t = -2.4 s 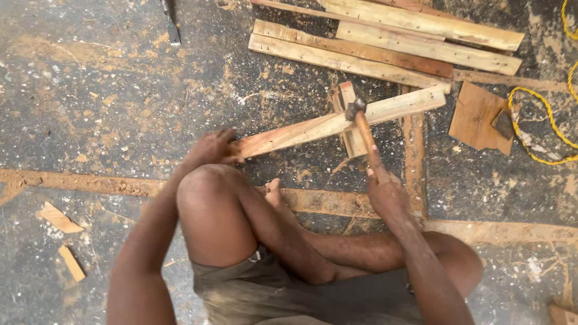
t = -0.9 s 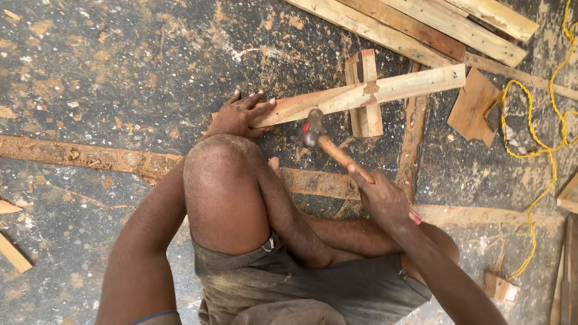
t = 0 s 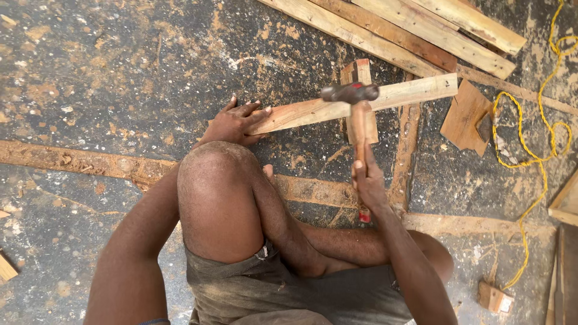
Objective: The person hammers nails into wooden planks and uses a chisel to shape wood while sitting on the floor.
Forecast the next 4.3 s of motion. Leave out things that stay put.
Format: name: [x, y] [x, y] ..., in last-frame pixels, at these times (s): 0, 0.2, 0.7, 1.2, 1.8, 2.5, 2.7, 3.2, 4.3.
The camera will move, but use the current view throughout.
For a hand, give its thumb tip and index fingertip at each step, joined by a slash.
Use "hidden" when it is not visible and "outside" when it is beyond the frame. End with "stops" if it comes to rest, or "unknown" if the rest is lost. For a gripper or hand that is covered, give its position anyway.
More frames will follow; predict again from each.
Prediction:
ball-peen hammer with red-tipped wooden handle: [359, 137] [401, 153] [401, 158] [399, 171] [338, 129] [339, 143] [355, 134] [412, 164] [432, 182]
long pale plank with a reddish end and nails: [334, 107] [335, 105] [335, 102] [333, 101] [333, 95] [338, 87] [339, 79] [374, 57] [478, 23]
left hand: [262, 140]/[271, 110] [260, 139]/[268, 109] [259, 137]/[268, 105] [258, 136]/[266, 107] [257, 137]/[265, 109] [255, 133]/[262, 105] [256, 124]/[261, 96] [271, 83]/[277, 36] [549, 31]/outside
right hand: [361, 163]/[370, 145] [382, 177]/[395, 158] [383, 177]/[384, 164] [372, 183]/[384, 165] [343, 160]/[349, 142] [340, 166]/[343, 146] [356, 160]/[370, 134] [408, 165]/[413, 156] [459, 18]/[472, 6]

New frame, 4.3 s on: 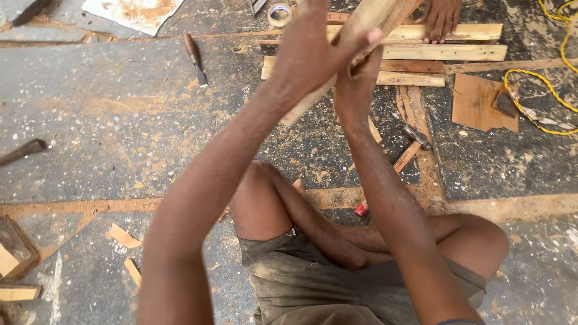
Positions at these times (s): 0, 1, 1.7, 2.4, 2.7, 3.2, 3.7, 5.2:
ball-peen hammer with red-tipped wooden handle: [398, 166] [388, 177] [409, 179] [366, 108] [385, 96] [374, 108] [376, 130] [352, 96]
long pale plank with a reddish end and nails: [348, 50] [263, 148] [265, 155] [265, 159] [264, 157] stops
left hand: [374, 37]/outside [263, 160]/[259, 137] [273, 165]/[260, 144] [274, 168]/[263, 150] [275, 166]/[262, 150] [275, 165]/[263, 148] stops
right hand: [341, 52]/[359, 43] [385, 181]/[410, 181] [406, 170]/[399, 173] [369, 124]/[360, 102] [387, 107]/[386, 82] [380, 122]/[374, 102] [378, 148]/[379, 123] [361, 109]/[347, 95]

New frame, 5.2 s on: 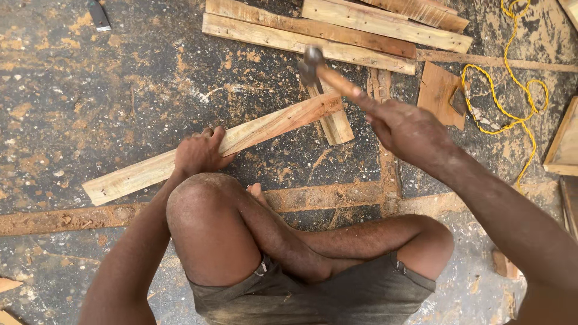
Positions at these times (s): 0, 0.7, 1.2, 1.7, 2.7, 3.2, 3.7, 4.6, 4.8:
ball-peen hammer with red-tipped wooden handle: [368, 104] [382, 88] [370, 126] [372, 140] [369, 109] [374, 96] [366, 85] [400, 153] [367, 139]
left hand: [236, 155]/[218, 132] [237, 155]/[220, 139] [241, 153]/[221, 138] [238, 155]/[220, 138] [238, 156]/[221, 134] [243, 157]/[227, 139] [245, 157]/[229, 136] [246, 160]/[230, 141] [244, 159]/[225, 140]
right hand: [370, 117]/[353, 96] [388, 106]/[370, 86] [372, 147]/[367, 123] [370, 148]/[367, 131] [386, 130]/[378, 107] [372, 110]/[342, 96] [366, 94]/[347, 88] [395, 163]/[401, 150] [372, 150]/[367, 134]

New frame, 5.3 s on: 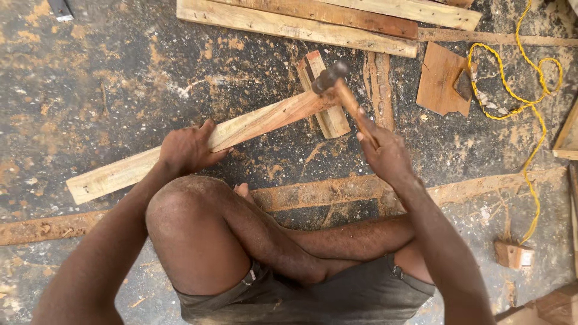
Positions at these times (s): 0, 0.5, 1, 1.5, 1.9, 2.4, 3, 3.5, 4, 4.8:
ball-peen hammer with red-tipped wooden handle: [361, 120] [364, 115] [370, 118] [425, 115] [397, 154] [395, 202] [363, 203] [349, 204] [358, 205] [361, 176]
long pale plank with a reddish end and nails: [206, 143] [206, 139] [208, 137] [208, 140] [208, 145] [204, 149] [216, 157] [218, 155] [212, 149] [208, 157]
left hand: [231, 151]/[209, 124] [231, 148]/[208, 126] [232, 144]/[209, 122] [230, 151]/[208, 125] [229, 159]/[211, 130] [227, 162]/[211, 137] [234, 187]/[213, 158] [225, 173]/[213, 150] [227, 157]/[209, 146] [229, 161]/[210, 150]
right hand: [364, 138]/[362, 117] [362, 131]/[356, 107] [374, 137]/[372, 105] [414, 129]/[442, 97] [392, 169]/[408, 133] [386, 200]/[397, 178] [357, 190]/[357, 184] [348, 182]/[344, 185] [355, 180]/[351, 179] [351, 179]/[344, 154]

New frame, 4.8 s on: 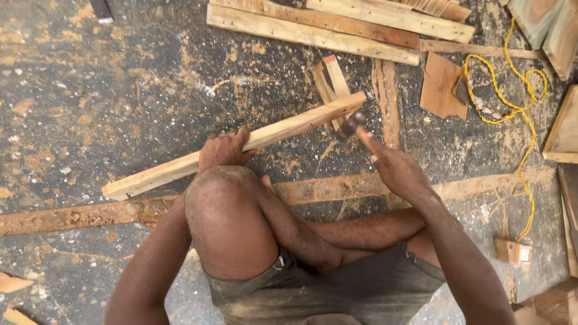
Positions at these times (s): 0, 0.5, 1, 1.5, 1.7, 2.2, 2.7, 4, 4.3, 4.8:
ball-peen hammer with red-tipped wooden handle: [381, 155] [378, 165] [386, 199] [388, 201] [389, 202] [383, 208] [383, 207] [436, 81] [423, 91] [413, 94]
long pale plank with a reddish end and nails: [238, 144] [239, 143] [246, 148] [233, 132] [232, 129] [237, 125] [263, 106] [278, 100] stops
left hand: [257, 148]/[239, 138] [256, 153]/[241, 143] [266, 173]/[249, 151] [253, 142]/[230, 124] [253, 138]/[229, 115] [259, 133]/[237, 105] [287, 114]/[262, 89] [300, 106]/[275, 80] stops
right hand: [371, 158]/[364, 136] [370, 168]/[369, 146] [374, 184]/[383, 168] [375, 188]/[386, 165] [375, 188]/[384, 166] [372, 190]/[382, 172] [372, 190]/[383, 173] [436, 97]/[447, 68] [426, 100]/[431, 72] [416, 105]/[421, 77]

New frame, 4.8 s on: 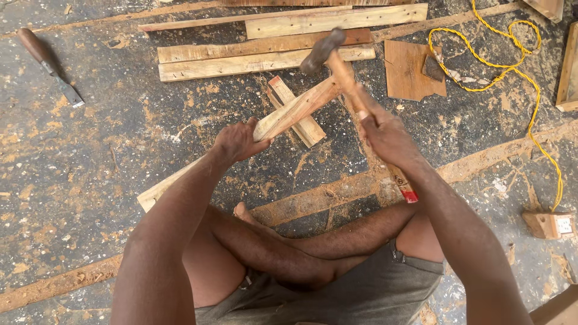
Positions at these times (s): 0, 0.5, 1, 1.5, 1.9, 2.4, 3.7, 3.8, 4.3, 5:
ball-peen hammer with red-tipped wooden handle: [361, 107] [354, 112] [359, 107] [383, 150] [381, 160] [376, 162] [373, 157] stops
long pale plank with a reddish end and nails: [247, 139] [245, 135] [245, 136] [244, 130] [205, 137] [160, 212] [193, 222] stops
chisel with brown wooden handle: [51, 68] [51, 68] [51, 68] [51, 68] [51, 68] [51, 68] [51, 68] [51, 68] [50, 61] [219, 199]
left hand: [268, 139]/[248, 118] [268, 135]/[247, 115] [267, 134]/[245, 118] [264, 136]/[242, 110] [236, 146]/[214, 116] [169, 215]/[157, 210] [122, 159]/[118, 172] [95, 128]/[93, 137] [86, 86]/[84, 88] [220, 165]/[221, 155]
right hand: [364, 117]/[364, 90] [353, 119]/[350, 96] [358, 123]/[358, 97] [378, 150]/[382, 131] [381, 153]/[381, 151] [372, 152]/[375, 157] [242, 143]/[247, 131] [243, 142]/[246, 130] [245, 141]/[250, 128] [260, 198]/[248, 173]

